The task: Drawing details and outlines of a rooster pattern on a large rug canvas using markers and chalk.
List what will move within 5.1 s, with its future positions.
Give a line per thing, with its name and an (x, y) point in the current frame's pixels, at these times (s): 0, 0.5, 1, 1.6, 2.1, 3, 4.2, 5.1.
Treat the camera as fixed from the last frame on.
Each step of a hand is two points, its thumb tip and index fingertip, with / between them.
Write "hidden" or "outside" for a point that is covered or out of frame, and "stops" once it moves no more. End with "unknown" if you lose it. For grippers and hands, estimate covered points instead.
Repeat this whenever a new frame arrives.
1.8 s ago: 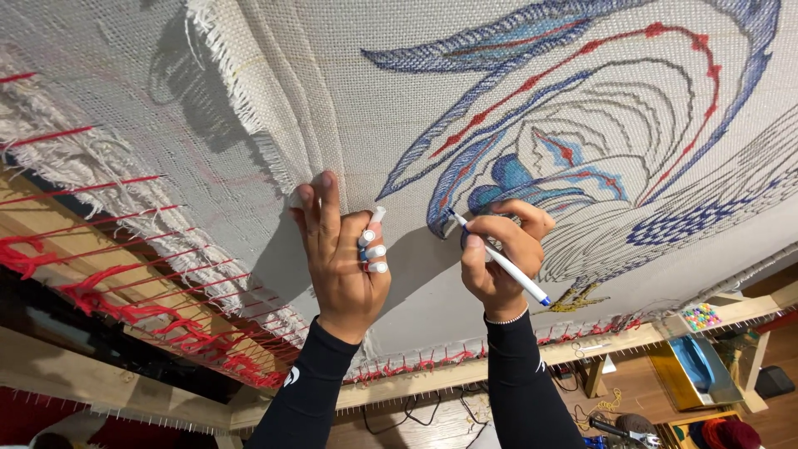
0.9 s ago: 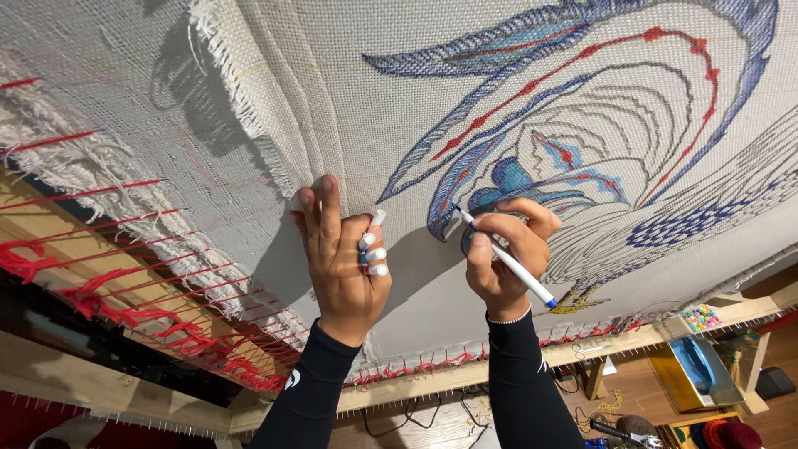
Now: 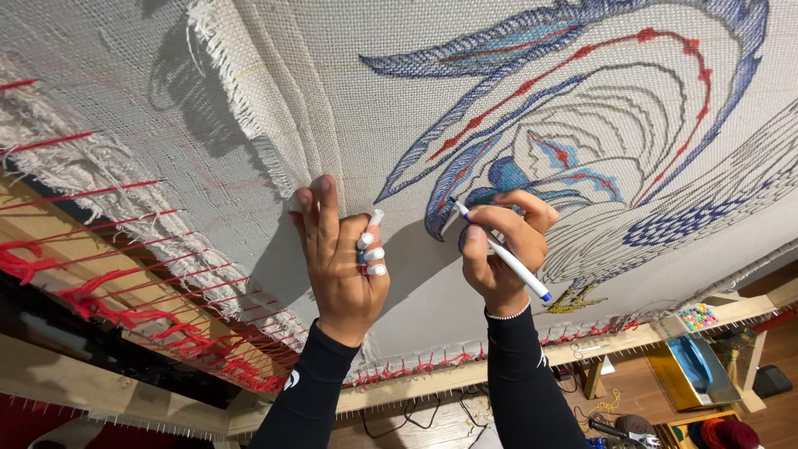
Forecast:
white marker with blue tip: (503, 252) (508, 253) (508, 247) (513, 250) (514, 247) (519, 242) (527, 241) (535, 238)
right hand: (473, 226)/(474, 216) (478, 228)/(479, 219) (478, 221)/(480, 211) (485, 224)/(484, 213) (488, 220)/(487, 209) (492, 215)/(491, 203) (499, 214)/(499, 205) (506, 210)/(506, 199)

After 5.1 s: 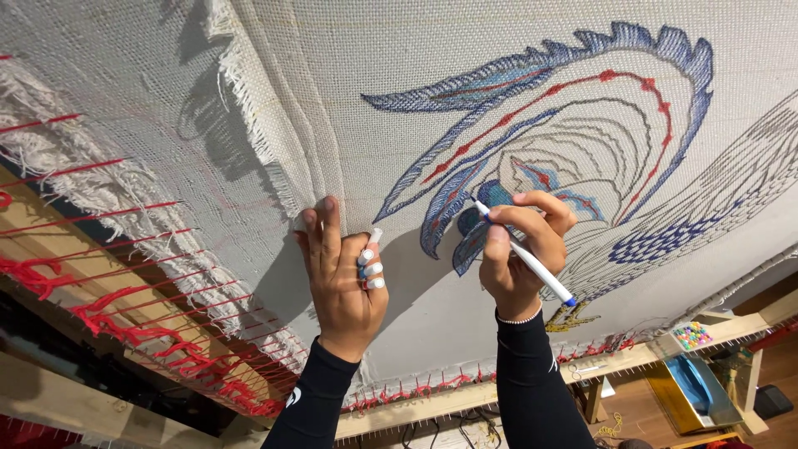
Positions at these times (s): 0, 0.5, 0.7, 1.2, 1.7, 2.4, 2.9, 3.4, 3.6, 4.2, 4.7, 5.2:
white marker with blue tip: (524, 253) (535, 257) (535, 257) (536, 258) (535, 260) (516, 253) (516, 252) (515, 241) (522, 247) (525, 242) (528, 234) (536, 236)
right hand: (496, 226)/(495, 216) (509, 228)/(509, 215) (509, 228)/(509, 215) (511, 232)/(511, 220) (510, 233)/(511, 222) (490, 228)/(489, 220) (489, 229)/(489, 219) (486, 217)/(488, 208) (495, 223)/(494, 214) (497, 217)/(496, 209) (499, 209)/(501, 197) (507, 211)/(506, 202)

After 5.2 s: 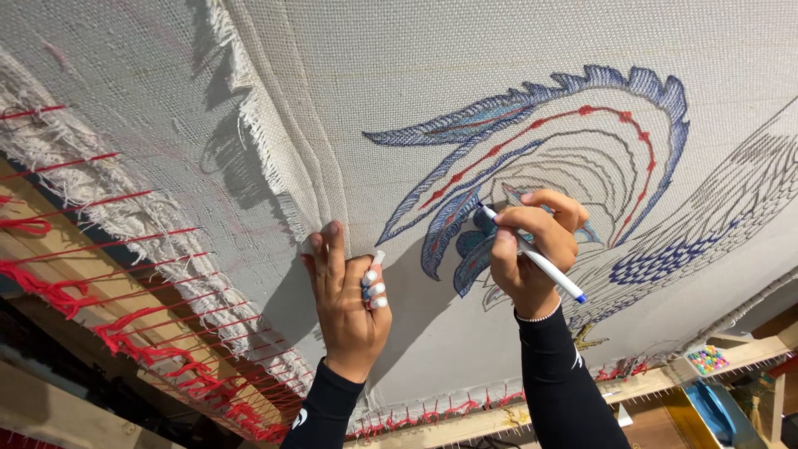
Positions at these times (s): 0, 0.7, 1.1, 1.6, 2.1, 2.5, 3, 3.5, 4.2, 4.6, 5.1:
white marker with blue tip: (532, 253) (535, 248) (539, 247) (540, 235) (548, 240) (547, 243) (578, 258) (655, 278) (657, 249) (660, 246) (624, 245)
bunch of white markers: (375, 288) (373, 288) (373, 289) (372, 289) (374, 288) (373, 289) (373, 293) (411, 324) (415, 316) (428, 313) (431, 310)
left hand: (374, 272)/(375, 266) (374, 273)/(372, 266) (374, 272)/(372, 265) (373, 274)/(371, 269) (377, 272)/(373, 266) (375, 272)/(371, 265) (377, 275)/(374, 271) (421, 293)/(419, 289) (430, 288)/(433, 292) (444, 286)/(443, 290) (444, 281)/(445, 282)
right hand: (503, 230)/(502, 221) (507, 223)/(505, 215) (510, 220)/(508, 213) (514, 210)/(512, 199) (520, 214)/(518, 207) (517, 217)/(515, 210) (547, 233)/(545, 223) (632, 254)/(633, 242) (631, 228)/(629, 216) (621, 229)/(628, 208) (579, 226)/(587, 211)

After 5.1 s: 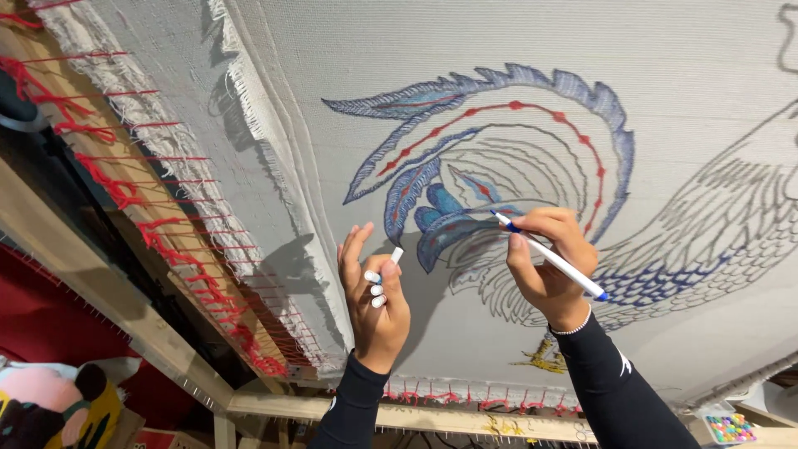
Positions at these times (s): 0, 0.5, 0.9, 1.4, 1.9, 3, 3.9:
white marker with blue tip: (549, 254) (540, 244) (520, 230) (486, 218) (521, 221) (585, 256) (505, 266)
left hand: (389, 264)/(397, 268) (389, 262)/(394, 267) (379, 262)/(382, 261) (377, 259)/(381, 259) (378, 260)/(381, 260) (389, 267)/(390, 267) (383, 254)/(382, 259)
right hand: (515, 233)/(521, 220) (508, 224)/(514, 210) (480, 207)/(492, 201) (453, 210)/(460, 191) (493, 203)/(495, 192) (557, 236)/(562, 226) (482, 241)/(490, 228)

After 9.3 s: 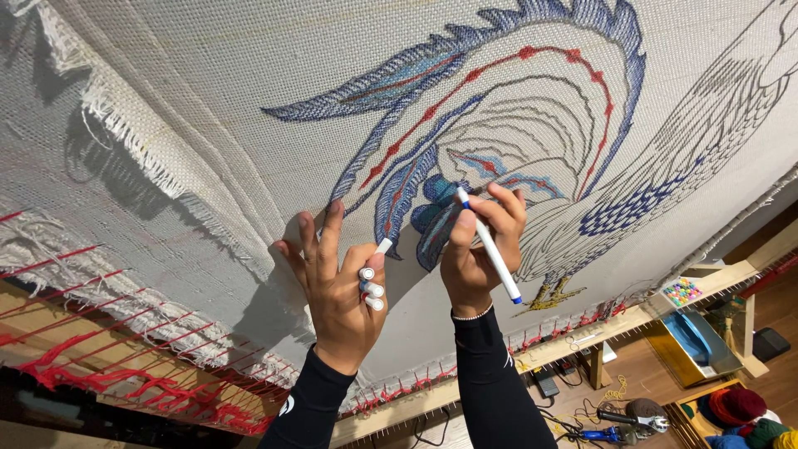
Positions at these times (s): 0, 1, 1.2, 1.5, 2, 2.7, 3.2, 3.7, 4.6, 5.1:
white marker with blue tip: (489, 243) (490, 243) (488, 241) (487, 239) (490, 237) (489, 232) (483, 231) (479, 228) (483, 221) (481, 220)
right hand: (466, 213)/(473, 199) (468, 211)/(475, 197) (463, 210)/(472, 197) (464, 208)/(474, 196) (469, 204)/(477, 190) (468, 198)/(477, 185) (462, 197)/(472, 184) (453, 197)/(463, 182) (462, 188)/(471, 175) (456, 186)/(466, 171)

